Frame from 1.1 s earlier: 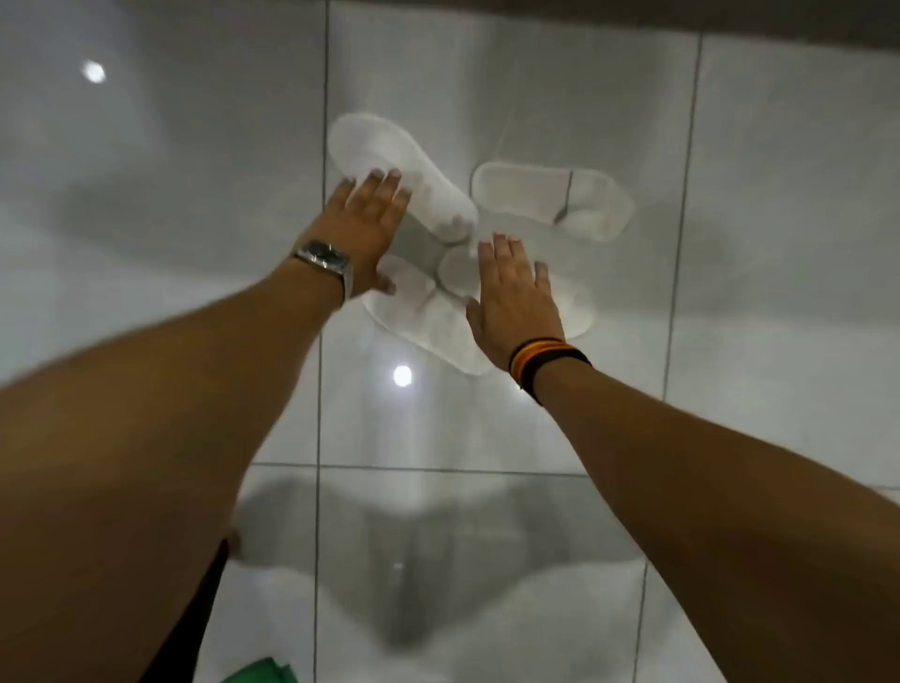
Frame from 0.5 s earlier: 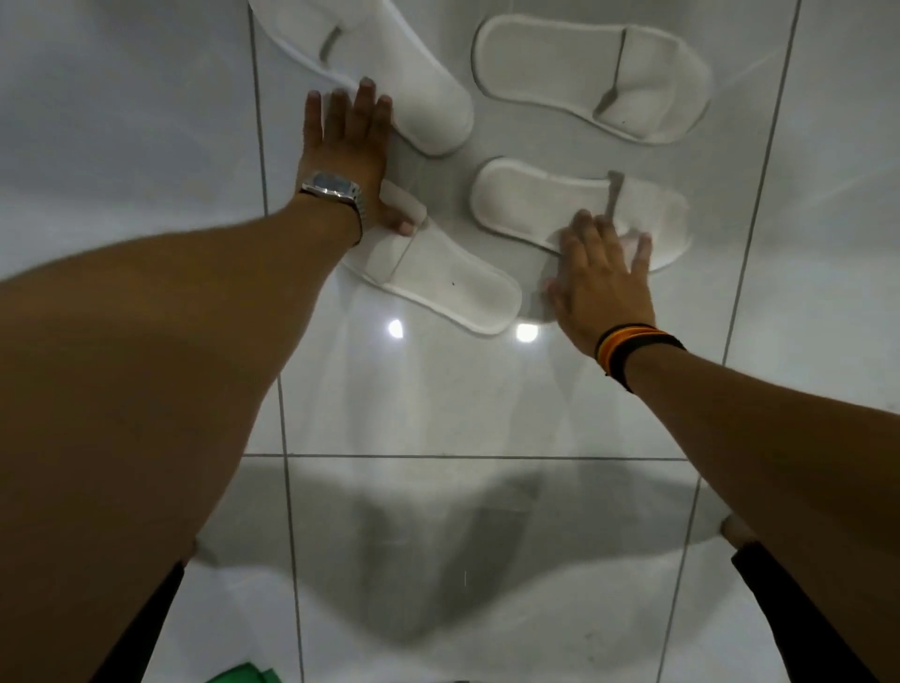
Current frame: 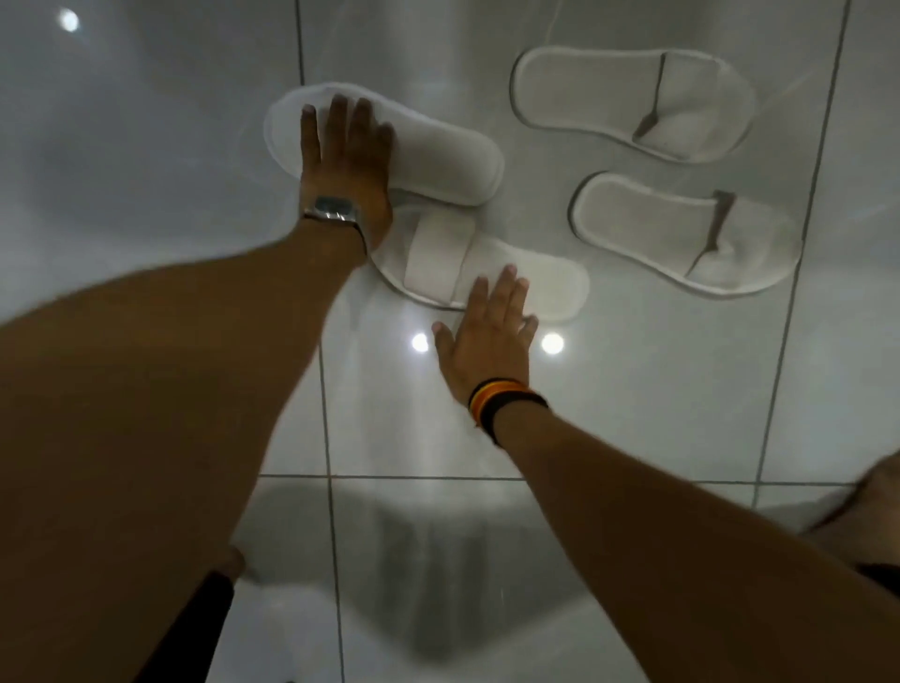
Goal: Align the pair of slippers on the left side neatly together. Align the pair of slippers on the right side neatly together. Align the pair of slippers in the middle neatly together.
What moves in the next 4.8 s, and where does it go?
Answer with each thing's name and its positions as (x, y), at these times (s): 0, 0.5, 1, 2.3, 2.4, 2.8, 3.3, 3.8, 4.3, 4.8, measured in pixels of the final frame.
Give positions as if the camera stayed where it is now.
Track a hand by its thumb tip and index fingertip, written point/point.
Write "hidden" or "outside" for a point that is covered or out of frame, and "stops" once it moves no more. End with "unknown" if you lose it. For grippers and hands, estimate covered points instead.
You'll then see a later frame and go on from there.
white slipper: (385, 145) (404, 170) (341, 159) (358, 168) (358, 168) (358, 168) (333, 168) (185, 176) (139, 169) hidden
white slipper: (475, 265) (469, 219) (414, 168) (442, 175) (442, 175) (442, 175) (418, 177) (257, 178) (228, 171) (345, 213)
white slipper: (685, 237) (685, 237) (685, 237) (759, 174) (775, 166) (832, 147) (695, 196) (695, 196) (695, 196) (846, 151)
white slipper: (633, 103) (633, 103) (633, 103) outside outside outside (757, 232) (757, 232) (757, 232) outside
left hand: (382, 194)/(379, 125) (345, 220)/(365, 146) (339, 278)/(322, 184) (700, 267)/(724, 178) (708, 258)/(743, 164) (693, 250)/(715, 145) (333, 267)/(318, 170) (200, 281)/(171, 184) (244, 265)/(216, 163) (712, 249)/(745, 157)
right hand: (446, 322)/(484, 275) (438, 283)/(461, 228) (433, 273)/(416, 209) (806, 276)/(807, 219) (820, 274)/(821, 218) (800, 262)/(836, 197) (436, 260)/(425, 199) (291, 269)/(277, 206) (413, 257)/(402, 191) (832, 278)/(860, 223)

